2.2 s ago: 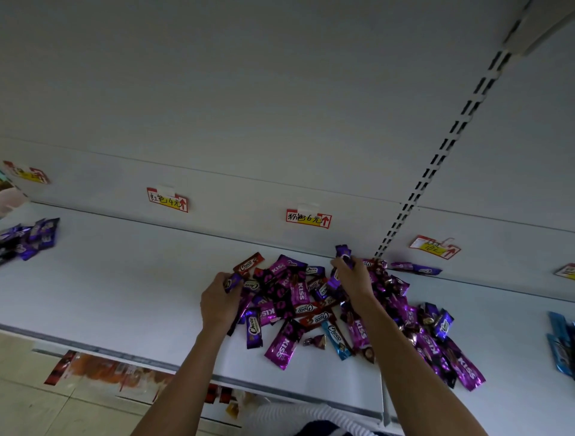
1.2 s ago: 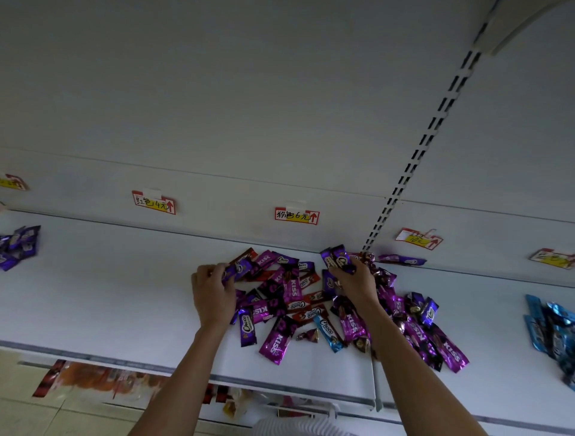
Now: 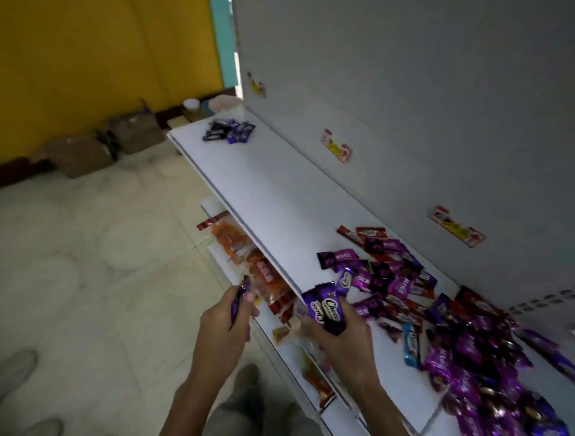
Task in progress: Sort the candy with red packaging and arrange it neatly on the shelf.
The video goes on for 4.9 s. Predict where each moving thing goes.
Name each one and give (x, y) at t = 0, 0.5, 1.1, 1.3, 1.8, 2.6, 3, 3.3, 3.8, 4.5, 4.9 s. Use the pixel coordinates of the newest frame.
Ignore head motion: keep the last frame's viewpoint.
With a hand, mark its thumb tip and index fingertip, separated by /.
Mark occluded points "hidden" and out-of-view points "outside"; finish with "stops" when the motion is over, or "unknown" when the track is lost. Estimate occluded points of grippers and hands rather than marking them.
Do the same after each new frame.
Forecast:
purple Choco candy packet: (239, 299) (75, 253) (112, 143) (134, 115) (205, 119) hidden hidden hidden hidden hidden hidden
bunch of purple Choco packets: (325, 307) (153, 231) (161, 133) (180, 110) (230, 117) hidden hidden hidden hidden hidden hidden
left hand: (250, 289)/(258, 299) (84, 245)/(87, 235) (118, 142)/(120, 134) (140, 113)/(143, 109) (199, 124)/(210, 115) (202, 111)/(207, 107) (177, 157)/(181, 153) (173, 220)/(180, 219) (280, 296)/(289, 300) (416, 310)/(431, 308) (345, 294)/(342, 279)
right hand: (303, 320)/(315, 313) (135, 246)/(143, 235) (149, 140)/(155, 135) (167, 114)/(174, 111) (222, 121)/(234, 113) (204, 154)/(211, 148) (131, 235)/(133, 227) (108, 320)/(105, 316) (250, 431)/(266, 435) outside (419, 353)/(427, 348)

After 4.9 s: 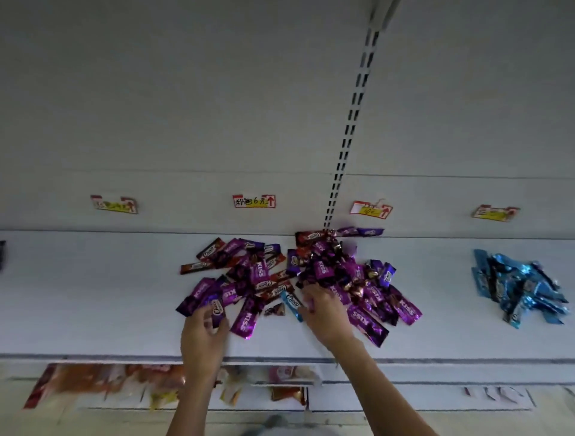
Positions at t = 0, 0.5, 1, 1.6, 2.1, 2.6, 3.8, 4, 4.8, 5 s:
blue candy bar: (292, 304) (287, 299) (295, 282) (376, 262) (412, 283) (507, 300) hidden hidden hidden hidden
purple Choco candy packet: (217, 310) (216, 305) (221, 295) (259, 283) (352, 277) (367, 282) (228, 292) (231, 287) (217, 279) (207, 280)
small bunch of purple Choco packets: (385, 274) (385, 274) (385, 274) (385, 274) (385, 274) (385, 274) (369, 260) (358, 247) (255, 269) (251, 268)
left hand: (226, 318)/(215, 309) (217, 308)/(215, 309) (222, 302)/(209, 287) (260, 286)/(254, 279) (349, 277)/(349, 278) (365, 287)/(362, 280) (232, 294)/(233, 298) (235, 291)/(234, 300) (227, 279)/(231, 285) (220, 278)/(220, 278)
right hand: (302, 305)/(304, 297) (294, 298)/(290, 293) (295, 286)/(295, 283) (376, 272)/(375, 268) (424, 290)/(419, 287) (517, 310)/(517, 298) (371, 268)/(370, 271) (356, 253)/(357, 247) (250, 282)/(256, 276) (249, 273)/(251, 262)

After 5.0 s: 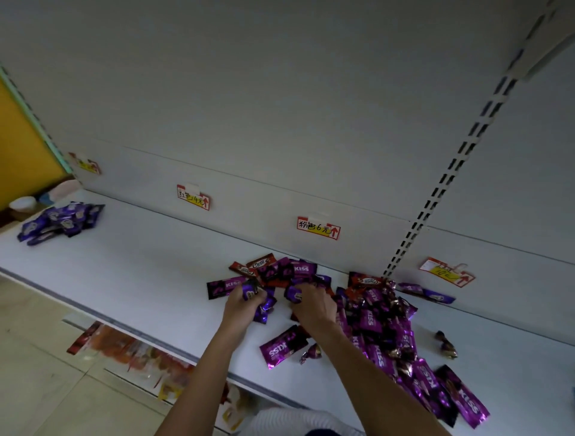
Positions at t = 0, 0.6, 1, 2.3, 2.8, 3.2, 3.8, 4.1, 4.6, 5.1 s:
purple Choco candy packet: (251, 292) (247, 300) (230, 295) outside outside (13, 214) hidden hidden hidden hidden
small bunch of purple Choco packets: (295, 294) (287, 296) (306, 291) outside outside (61, 206) hidden hidden hidden hidden
left hand: (263, 294)/(263, 294) (242, 299)/(254, 283) (244, 301)/(240, 302) outside outside (17, 215)/(23, 209) (37, 237)/(43, 218) (24, 221)/(42, 209) outside (15, 337)/(6, 328)
right hand: (292, 298)/(296, 287) (288, 300)/(293, 290) (295, 300)/(294, 299) outside outside (50, 211)/(64, 201) (73, 223)/(89, 211) (67, 222)/(91, 210) (14, 256)/(35, 240) outside

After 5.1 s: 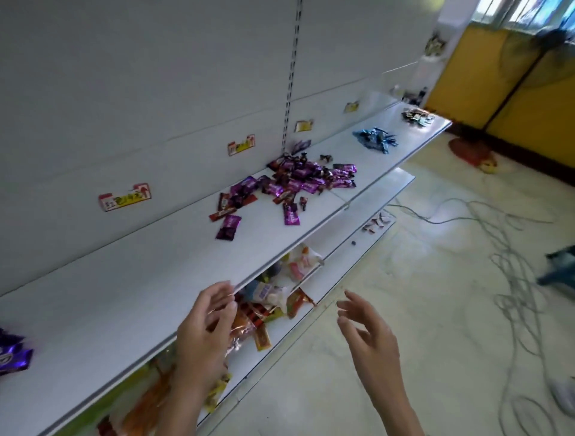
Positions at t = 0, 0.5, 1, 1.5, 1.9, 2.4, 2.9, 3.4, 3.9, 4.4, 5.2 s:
magenta KISS candy packet: (228, 227) (228, 227) (228, 227) (228, 227) (242, 221) (290, 207) stops
magenta KISS candy packet: (290, 213) (290, 213) (290, 213) (290, 213) (290, 213) (301, 209) stops
bunch of red Choco bars: hidden (223, 209) (223, 209) (223, 209) (223, 209) (223, 209) (228, 200) (227, 215) (251, 203) (252, 204) (245, 208)
bunch of red Choco bars: hidden hidden (287, 197) (287, 197) (287, 197) (287, 197) (269, 197) (269, 194) (274, 197) (276, 194) (282, 187)
left hand: (235, 302)/(238, 286) (318, 231)/(324, 219) (304, 172)/(305, 162) (264, 226)/(243, 226) (255, 225)/(236, 219) (301, 212)/(288, 209) (234, 210)/(225, 193) (236, 214)/(224, 208) (250, 196)/(247, 197) (250, 201)/(246, 191) (242, 221)/(232, 205)
right hand: (339, 318)/(341, 294) (387, 253)/(388, 235) (354, 173)/(351, 162) (309, 205)/(299, 196) (310, 208)/(300, 200) (300, 201)/(288, 193) (276, 191)/(270, 193) (273, 187)/(266, 184) (279, 195)/(273, 190) (280, 198)/(272, 187) (286, 187)/(286, 189)

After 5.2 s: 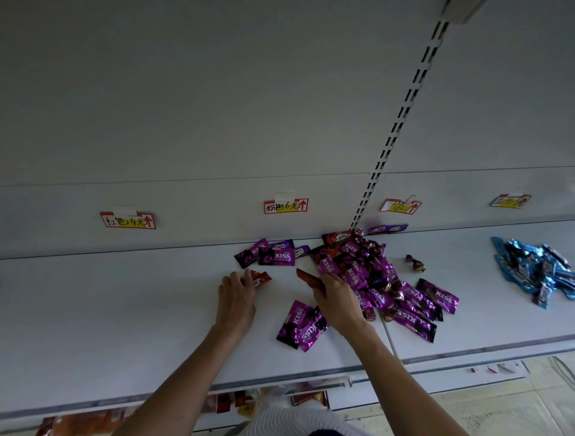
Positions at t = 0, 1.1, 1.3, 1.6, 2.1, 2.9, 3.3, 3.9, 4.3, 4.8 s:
magenta KISS candy packet: (293, 324) (293, 324) (293, 324) (293, 324) (293, 324) (293, 324) (293, 324) (301, 316) (303, 297) hidden
magenta KISS candy packet: (311, 331) (311, 331) (311, 331) (311, 331) (311, 331) (311, 331) (311, 331) (313, 329) (316, 311) (323, 294)
bunch of red Choco bars: (258, 279) (102, 393) (79, 369) (58, 338) (104, 302) (109, 300) stops
bunch of red Choco bars: (311, 280) (221, 340) (169, 329) (129, 314) (157, 285) (153, 282) stops
left hand: (240, 297)/(242, 269) (113, 401)/(123, 409) (69, 371)/(84, 379) (54, 341)/(57, 341) (105, 302)/(96, 296) (75, 314)/(80, 296) (217, 368)/(223, 349) (318, 348)/(312, 319) (320, 327)/(318, 305) (340, 272)/(340, 259)
right hand: (316, 284)/(318, 285) (220, 353)/(213, 358) (167, 340)/(156, 344) (125, 324)/(118, 328) (148, 290)/(162, 288) (202, 322)/(203, 301) (364, 402)/(363, 378) (429, 339)/(430, 318) (427, 280)/(421, 267) (412, 240)/(410, 232)

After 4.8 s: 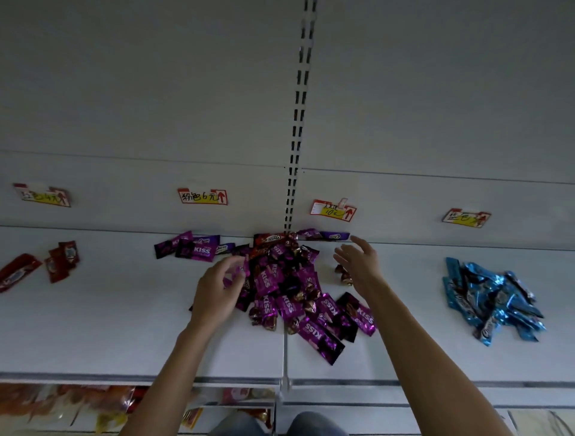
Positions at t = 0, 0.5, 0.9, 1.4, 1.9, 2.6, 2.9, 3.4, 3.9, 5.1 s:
purple Choco candy packet: (336, 236) (329, 235) (327, 231) (323, 231) (321, 235) (325, 267) stops
left hand: (243, 270)/(247, 258) (230, 270)/(234, 261) (228, 269)/(233, 261) (223, 266)/(231, 259) (225, 263)/(233, 256) (228, 261)/(223, 239) (220, 263)/(224, 244) (222, 268)/(225, 251) (224, 268)/(224, 251) (219, 272)/(216, 271)
right hand: (343, 248)/(348, 240) (337, 238)/(336, 230) (333, 236)/(332, 230) (329, 234)/(332, 226) (330, 240)/(329, 235) (321, 243)/(325, 231) (317, 248)/(311, 233) (318, 247)/(314, 235) (329, 241)/(321, 232) (344, 259)/(335, 264)

